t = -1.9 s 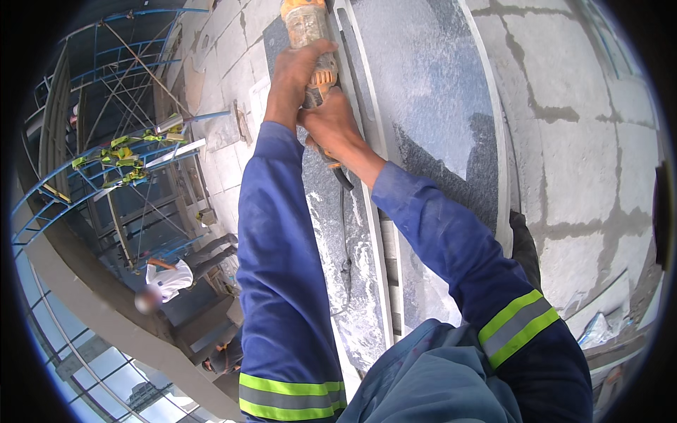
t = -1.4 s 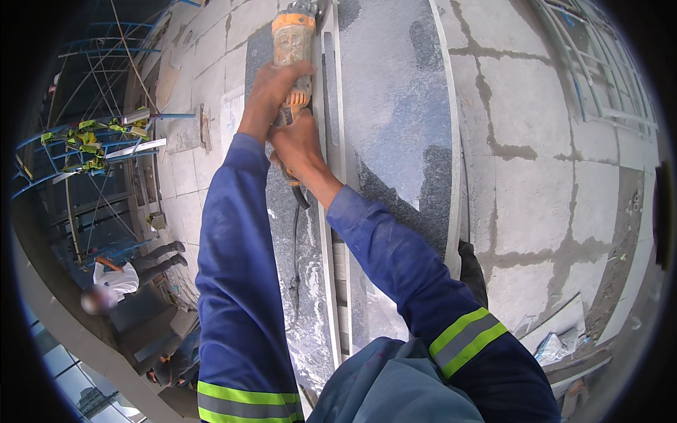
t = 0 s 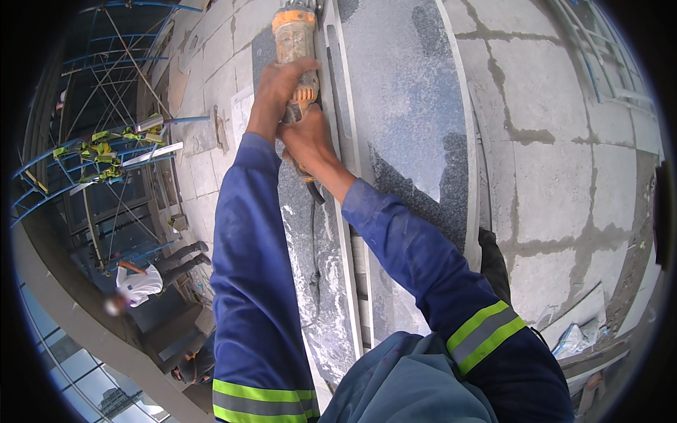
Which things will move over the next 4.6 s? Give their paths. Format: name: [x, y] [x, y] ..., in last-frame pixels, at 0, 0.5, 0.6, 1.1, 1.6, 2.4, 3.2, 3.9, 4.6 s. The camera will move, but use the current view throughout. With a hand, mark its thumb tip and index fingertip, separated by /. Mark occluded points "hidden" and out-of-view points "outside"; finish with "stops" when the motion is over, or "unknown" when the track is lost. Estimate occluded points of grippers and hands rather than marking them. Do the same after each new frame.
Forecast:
left hand: [317, 64]/[305, 70] [318, 68]/[306, 72] [319, 68]/[307, 72] [317, 65]/[305, 68] [318, 68]/[306, 71] [315, 68]/[303, 69] [320, 78]/[309, 79] [319, 74]/[306, 74] [316, 69]/[304, 70]
right hand: [270, 127]/[290, 120] [271, 131]/[288, 123] [272, 133]/[292, 124] [270, 130]/[292, 121] [276, 132]/[286, 127] [272, 130]/[291, 123] [277, 142]/[285, 137] [276, 137]/[287, 132] [273, 133]/[289, 127]

